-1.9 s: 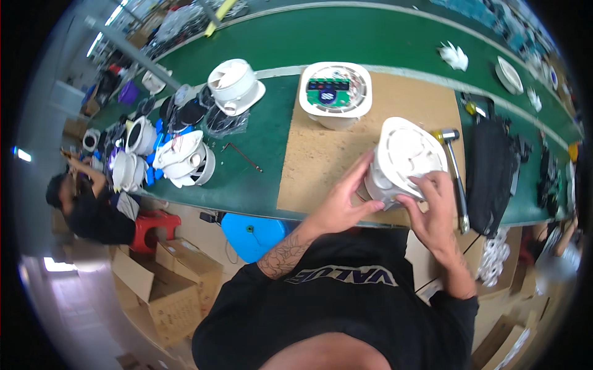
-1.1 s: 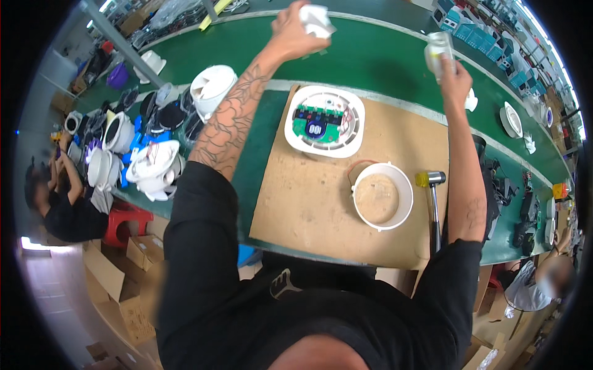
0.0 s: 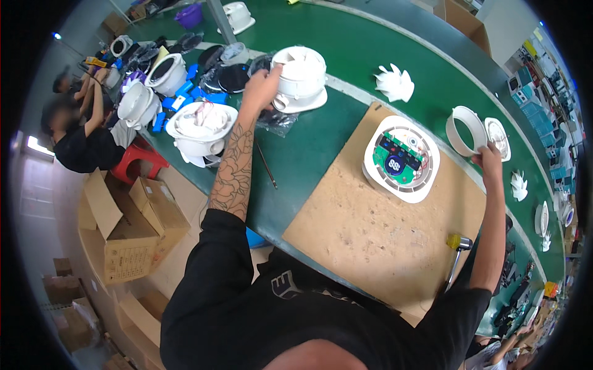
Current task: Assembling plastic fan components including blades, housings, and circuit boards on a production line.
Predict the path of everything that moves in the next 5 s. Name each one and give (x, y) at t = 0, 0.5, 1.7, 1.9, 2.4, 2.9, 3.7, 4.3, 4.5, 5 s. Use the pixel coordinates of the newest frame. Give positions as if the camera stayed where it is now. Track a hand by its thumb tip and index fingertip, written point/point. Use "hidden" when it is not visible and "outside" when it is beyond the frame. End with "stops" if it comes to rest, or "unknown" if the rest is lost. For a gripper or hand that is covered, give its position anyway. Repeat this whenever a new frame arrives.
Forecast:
white plastic ring: (466, 131) (469, 109) stops
white fan housing with wires: (299, 90) (299, 87) (380, 224) (388, 221) (385, 226) (383, 228) (399, 239) stops
long metal hex key: (266, 165) (266, 165) (266, 165) (266, 165) (281, 177) (317, 206) (399, 204) (404, 209) (414, 215) (386, 193)
yellow-faced mallet: (455, 261) (455, 261) (455, 261) (455, 261) (455, 261) (455, 261) (455, 261) (456, 258) (473, 264) (462, 255)
left hand: (280, 65)/(267, 70) (270, 58)/(276, 70) (346, 211)/(358, 187) (344, 202)/(354, 183) (256, 152)/(253, 129) (309, 202)/(305, 192) (392, 218)/(398, 214) (392, 220)/(399, 218) (390, 225)/(400, 225) (390, 225)/(397, 226)
right hand: (480, 147)/(478, 142) (384, 44)/(389, 60) (368, 270)/(363, 272) (376, 291)/(387, 285) (400, 254)/(403, 246) (391, 249)/(386, 240) (429, 280)/(432, 272) (450, 268)/(454, 267) (467, 280)/(477, 265) (452, 286)/(469, 263)

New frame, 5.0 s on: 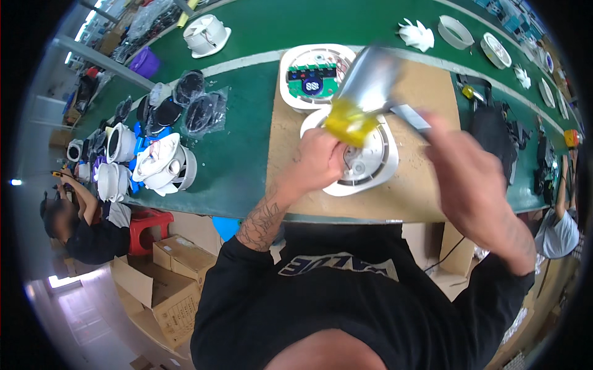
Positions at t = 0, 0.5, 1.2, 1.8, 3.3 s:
white fan housing with wires: (357, 155) (357, 155) (412, 123) outside (477, 28)
white fan blade: hidden hidden (351, 142) outside (390, 21)
white plastic ring: hidden hidden (380, 122) (406, 15) outside
long metal hex key: (303, 113) (252, 113) (212, 163) hidden hidden
yellow-faced mallet: (403, 111) (429, 151) stops
left hand: (346, 143)/(354, 139) (266, 128)/(268, 106) (378, 183)/(339, 88) outside (228, 145)/(229, 136)
right hand: (431, 156)/(421, 116) (432, 171)/(437, 149) (394, 186)/(416, 134) outside (366, 21)/(373, 22)

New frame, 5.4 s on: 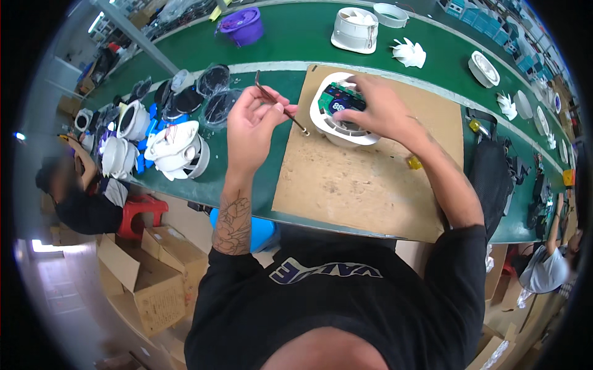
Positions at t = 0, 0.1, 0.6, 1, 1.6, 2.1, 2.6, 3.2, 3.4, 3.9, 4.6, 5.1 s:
white fan housing with circuit board: (345, 109) (351, 109) (357, 110) (357, 110) (357, 110) (357, 110) (357, 110) (374, 90) (395, 92) (450, 57) (389, 10) (435, 27)
white fan blade: hidden hidden hidden hidden hidden hidden hidden (351, 116) (364, 101) (290, 55) (294, 32) (337, 33)
white plastic ring: hidden hidden hidden hidden hidden hidden hidden (339, 132) (416, 52) stops
white fan housing with circuit board: (355, 33) (355, 33) (355, 33) (355, 33) (355, 33) (355, 33) (355, 33) (355, 33) (355, 33) (355, 33) (355, 33) (469, 61)
white fan blade: (356, 17) (356, 17) (356, 17) (356, 17) (356, 17) (356, 17) (356, 17) (356, 17) (356, 17) (356, 17) (356, 17) (476, 50)
white plastic ring: (355, 26) (355, 26) (355, 26) (355, 26) (355, 26) (355, 26) (355, 26) (355, 26) (355, 26) (355, 26) (355, 26) (473, 54)
long metal hex key: (280, 105) (294, 92) (340, 81) (347, 89) (358, 88) (360, 91) (277, 92) (276, 137) stops
yellow-faced mallet: (414, 162) (414, 162) (414, 162) (437, 176) (438, 128) (393, 73) (441, 159) stops
left hand: (280, 106)/(278, 96) (291, 93)/(290, 84) (338, 81)/(336, 64) (348, 90)/(350, 81) (355, 99)/(359, 98) (358, 100)/(363, 101) (285, 86)/(288, 76) (349, 146)/(327, 99) (374, 139)/(343, 71) (314, 63)/(273, 37) (303, 45)/(281, 24) (458, 64)/(447, 61)
right hand: (350, 121)/(362, 89) (342, 113)/(345, 74) (453, 128)/(463, 114) (431, 184)/(441, 182) (444, 161)/(445, 153) (423, 113)/(413, 76) (441, 177)/(447, 158) (356, 120)/(372, 104) (387, 96)/(390, 93) (436, 48)/(435, 61) (371, 23)/(386, 16) (476, 60)/(470, 74)

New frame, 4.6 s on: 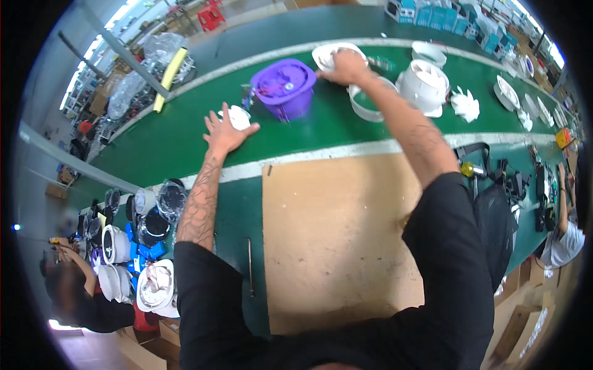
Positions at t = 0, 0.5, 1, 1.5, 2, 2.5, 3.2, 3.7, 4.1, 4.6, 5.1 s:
white fan housing with circuit board: (338, 57) (409, 77) stops
white fan blade: (235, 117) (279, 125) stops
white fan housing with circuit board: (423, 91) (446, 96) (464, 80) (346, 249) (322, 267) (339, 254) (339, 254) (339, 254) (339, 254) (330, 251) (343, 280)
white fan blade: (427, 73) (453, 82) (460, 93) hidden hidden hidden hidden hidden hidden hidden (297, 299)
white plastic ring: (424, 83) (447, 89) (454, 81) hidden hidden hidden hidden hidden hidden hidden (331, 95)
long metal hex key: (250, 266) (250, 266) (250, 266) (250, 266) (241, 246) (299, 254) (318, 239) (331, 241) (282, 245) (246, 254) (246, 254)
yellow-faced mallet: (406, 222) (406, 222) (406, 222) (406, 222) (406, 222) (432, 233) (417, 257) (370, 265) (433, 235) (436, 240) (436, 240)
left hand: (252, 127)/(221, 106) (435, 95)/(420, 91) (393, 77)/(422, 92) (286, 223)/(308, 208) (241, 255)/(235, 235) (310, 245)/(310, 236) (324, 241)/(334, 238) (331, 245)/(339, 245) (302, 240)/(303, 226) (306, 270)/(281, 231) (306, 286)/(266, 188)
right hand: (321, 71)/(337, 56) (452, 75)/(446, 90) (451, 97)/(470, 67) (371, 279)/(357, 270) (320, 239)/(326, 184) (432, 252)/(442, 238) (432, 287)/(433, 273) (405, 294)/(402, 274) (441, 265)/(442, 247) (338, 288)/(342, 266) (337, 272)/(342, 232)

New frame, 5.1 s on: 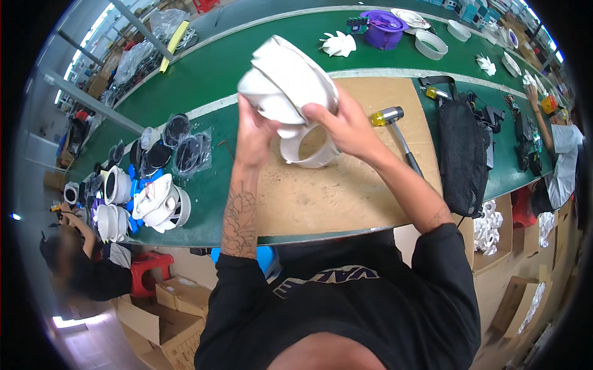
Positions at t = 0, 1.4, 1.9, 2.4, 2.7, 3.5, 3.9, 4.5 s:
white fan housing with circuit board: (295, 76) (304, 18) (341, 17) stops
white fan blade: (267, 100) (245, 59) (274, 52) stops
purple fan housing with circuit board: (383, 28) (383, 28) (422, 28) (426, 21) (407, 38) (330, 134) (336, 134) (336, 134)
long metal hex key: (227, 148) (227, 148) (227, 148) (227, 148) (227, 148) (284, 110) (319, 110) (336, 108)
yellow-faced mallet: (400, 139) (400, 139) (400, 139) (400, 139) (400, 139) (400, 139) (403, 143) (412, 71)
left hand: (278, 122)/(255, 79) (256, 74)/(232, 54) (281, 78)/(273, 61) (227, 111)/(222, 103) (228, 146)/(215, 138) (285, 110)/(290, 101) (323, 119)/(328, 115) (334, 123)/(338, 119)
right hand: (301, 111)/(306, 96) (294, 41)/(299, 31) (428, 28)/(432, 37) (434, 31)/(432, 29) (434, 55)/(430, 51) (353, 173)/(353, 145) (408, 162)/(416, 148) (420, 142)/(418, 97)

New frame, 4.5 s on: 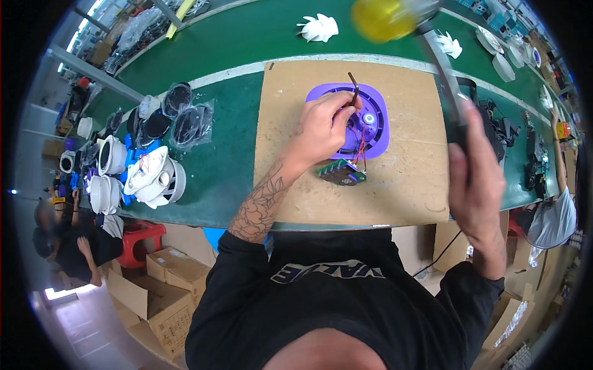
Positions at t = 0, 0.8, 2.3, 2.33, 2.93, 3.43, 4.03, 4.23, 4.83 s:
purple fan housing with circuit board: (352, 122) (352, 122) outside outside outside (251, 1) (254, 4) (254, 4) (260, 4)
white fan blade: hidden hidden outside outside (240, 9) (229, 16) (236, 18) stops
long metal hex key: (354, 94) (263, 115) stops
yellow-faced mallet: (440, 69) (410, 125) hidden hidden hidden (414, 101) stops
left hand: (350, 110)/(355, 106) (263, 124)/(250, 104) outside outside (253, 14)/outside (238, 21)/(228, 8) (248, 15)/(242, 6) (258, 22)/(226, 0) (258, 20)/(229, 5)
right hand: (444, 149)/(454, 103) (407, 156)/(416, 132) outside outside outside outside (253, 2)/outside (256, 1)/(254, 0) (262, 3)/(260, 1)

